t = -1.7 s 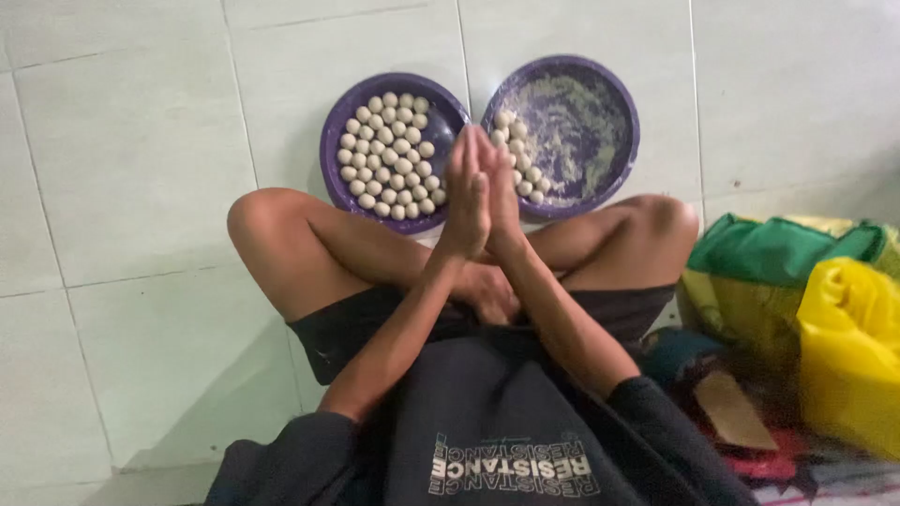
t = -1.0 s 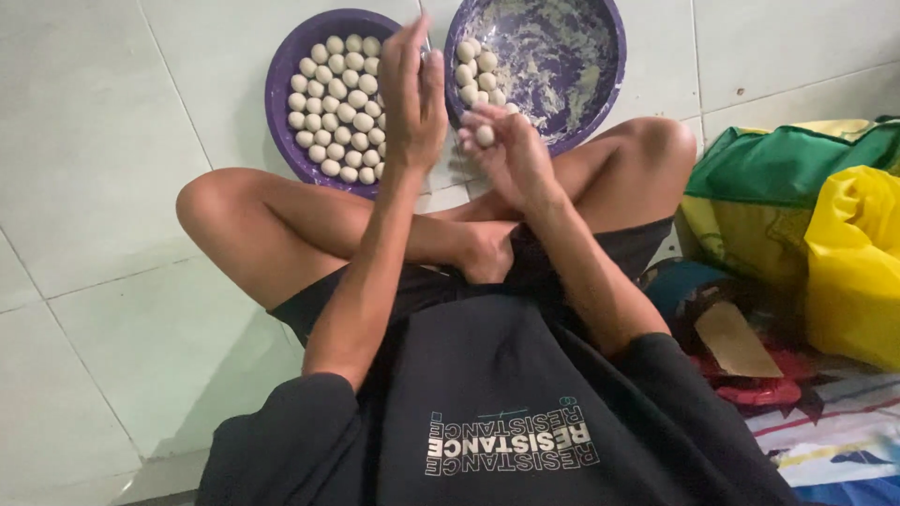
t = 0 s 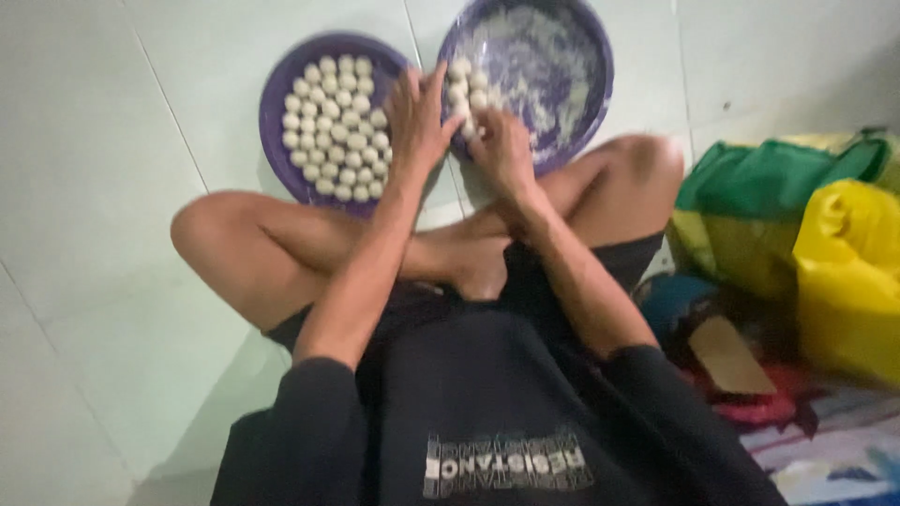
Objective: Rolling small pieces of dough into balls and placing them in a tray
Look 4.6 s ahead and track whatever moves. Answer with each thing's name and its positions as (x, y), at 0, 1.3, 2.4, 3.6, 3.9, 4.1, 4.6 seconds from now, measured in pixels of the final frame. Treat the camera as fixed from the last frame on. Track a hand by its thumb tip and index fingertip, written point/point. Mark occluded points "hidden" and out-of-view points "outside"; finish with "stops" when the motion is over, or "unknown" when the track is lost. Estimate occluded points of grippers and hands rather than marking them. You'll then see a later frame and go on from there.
small pale dough ball: hidden (346, 88) (350, 99) (352, 101) (353, 104) stops
left hand: (462, 116)/(441, 64) (342, 85)/(335, 52) (336, 94)/(335, 66) (342, 98)/(336, 72) (341, 101)/(336, 76) (349, 109)/(339, 88) (345, 111)/(341, 90)
right hand: (471, 132)/(476, 127) (394, 99)/(381, 85) (392, 104)/(376, 91) (400, 101)/(383, 83) (395, 120)/(390, 92) (405, 150)/(398, 140) (403, 156)/(407, 147)

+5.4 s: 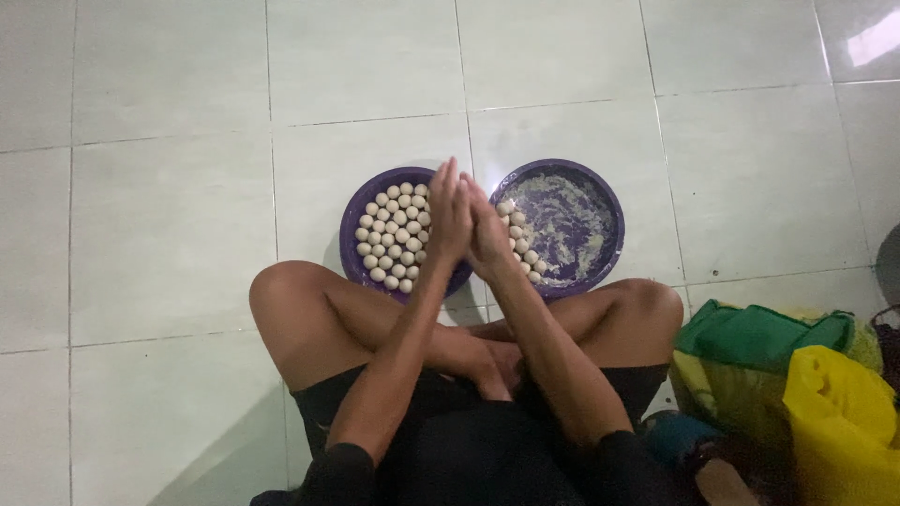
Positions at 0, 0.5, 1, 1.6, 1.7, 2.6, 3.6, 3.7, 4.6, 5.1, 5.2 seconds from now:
left hand: (460, 180)/(454, 154) (489, 203)/(482, 169) (495, 207)/(487, 176) (474, 195)/(469, 169) (475, 199)/(470, 170) (471, 192)/(464, 166) (470, 196)/(467, 169) (472, 195)/(467, 168) (459, 213)/(454, 182) (471, 200)/(465, 163) (474, 199)/(466, 163)
right hand: (455, 204)/(463, 170) (470, 216)/(475, 182) (479, 208)/(480, 175) (478, 205)/(476, 174) (479, 202)/(475, 171) (477, 196)/(467, 167) (481, 191)/(465, 166) (484, 190)/(465, 166) (478, 195)/(453, 174) (490, 192)/(461, 176) (491, 186)/(460, 171)

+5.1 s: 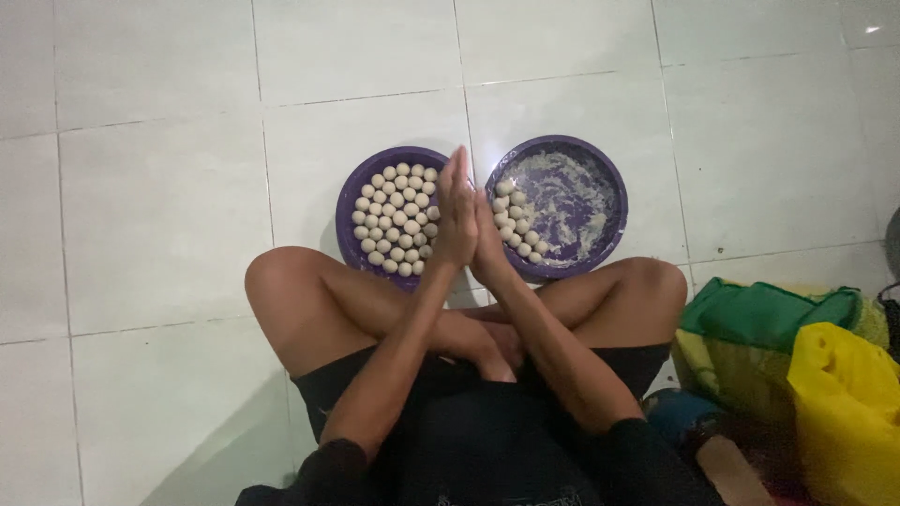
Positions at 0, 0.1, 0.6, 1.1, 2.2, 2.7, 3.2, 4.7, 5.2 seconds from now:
left hand: (470, 183)/(463, 144) (473, 182)/(465, 144) (479, 177)/(465, 131) (463, 171)/(454, 123) (474, 170)/(468, 130) (473, 175)/(467, 138) (485, 190)/(478, 154) (524, 207)/(522, 164) (516, 194)/(514, 155)
right hand: (489, 175)/(459, 158) (490, 168)/(458, 153) (506, 151)/(468, 132) (488, 161)/(458, 150) (497, 169)/(470, 152) (488, 183)/(465, 168) (498, 198)/(473, 187) (513, 204)/(490, 202) (516, 203)/(494, 203)

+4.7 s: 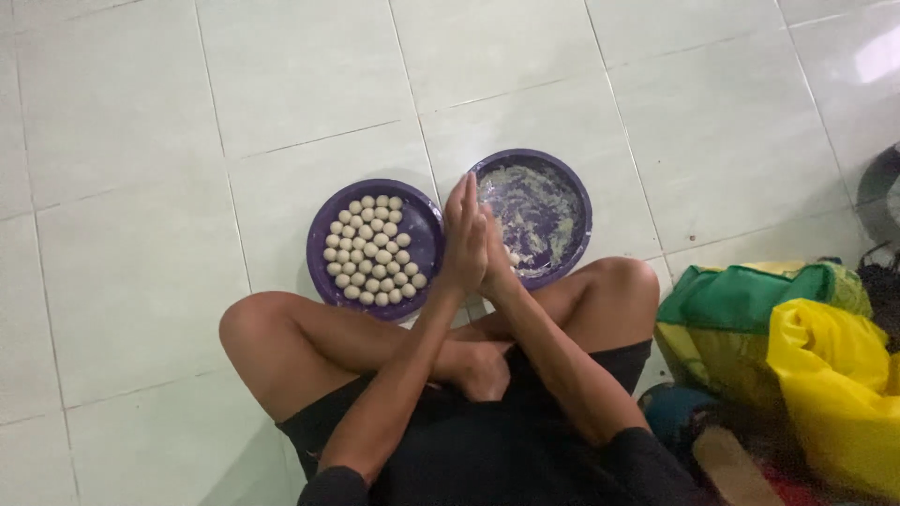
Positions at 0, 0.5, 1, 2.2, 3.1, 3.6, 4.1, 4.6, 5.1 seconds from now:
left hand: (480, 218)/(472, 177) (472, 206)/(465, 169) (457, 214)/(439, 184) (388, 229)/(397, 214) (401, 222)/(405, 207) (455, 239)/(444, 211) (439, 235)/(421, 202) (467, 249)/(451, 210) (479, 240)/(466, 196)
right hand: (475, 215)/(453, 216) (477, 214)/(455, 218) (494, 221)/(480, 218) (431, 239)/(423, 230) (419, 241)/(416, 235) (445, 215)/(425, 214) (419, 236)/(401, 234) (447, 225)/(432, 224) (458, 223)/(443, 221)

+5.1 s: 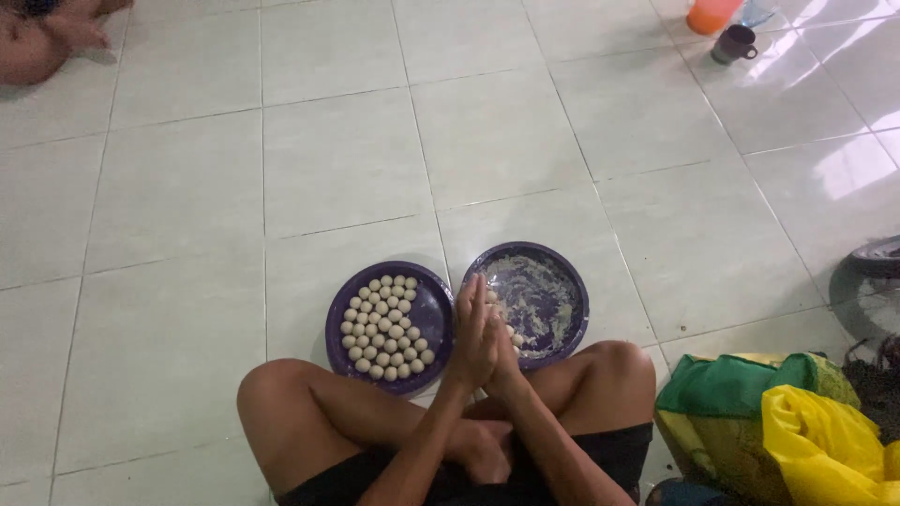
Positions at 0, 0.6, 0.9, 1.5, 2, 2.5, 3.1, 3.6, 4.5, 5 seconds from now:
left hand: (495, 316)/(483, 277) (498, 316)/(489, 280) (497, 315)/(488, 283) (495, 300)/(489, 269) (506, 299)/(494, 265) (497, 307)/(491, 272) (503, 302)/(497, 267) (498, 305)/(490, 268) (511, 313)/(504, 271) (498, 313)/(491, 280)
right hand: (477, 300)/(461, 300) (484, 291)/(471, 293) (488, 284)/(476, 289) (482, 282)/(474, 288) (476, 286)/(468, 297) (479, 281)/(475, 296) (489, 286)/(486, 305) (498, 298)/(479, 289) (493, 321)/(494, 302) (497, 319)/(491, 303)

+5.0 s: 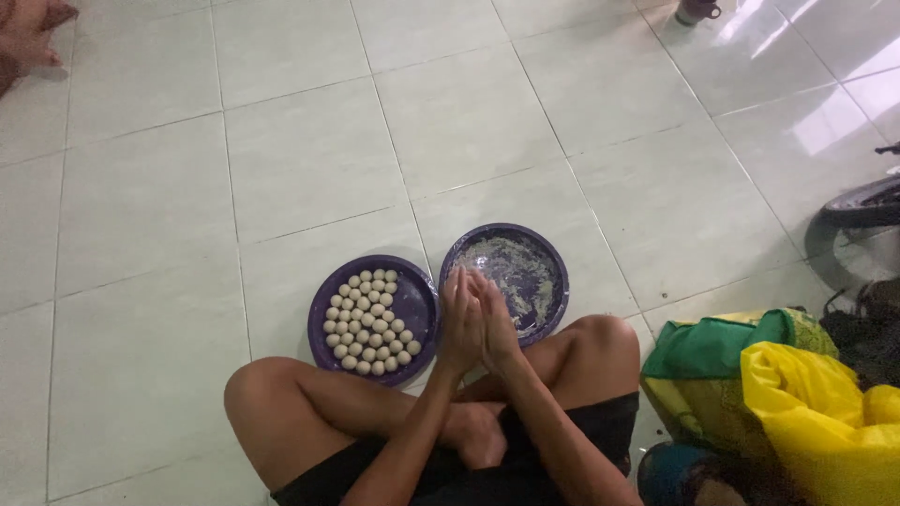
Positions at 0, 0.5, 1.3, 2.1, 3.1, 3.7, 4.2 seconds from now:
small pale dough ball: hidden hidden hidden (469, 315) (485, 328) hidden hidden
left hand: (477, 300)/(468, 268) (476, 295)/(467, 259) (469, 302)/(466, 287) (459, 313)/(465, 301) (477, 325)/(476, 311) (389, 315)/(399, 305) (394, 307)/(403, 299)
right hand: (482, 305)/(475, 290) (479, 309)/(469, 299) (510, 301)/(508, 298) (488, 320)/(490, 309) (486, 329)/(485, 322) (418, 352)/(412, 336) (420, 331)/(422, 320)

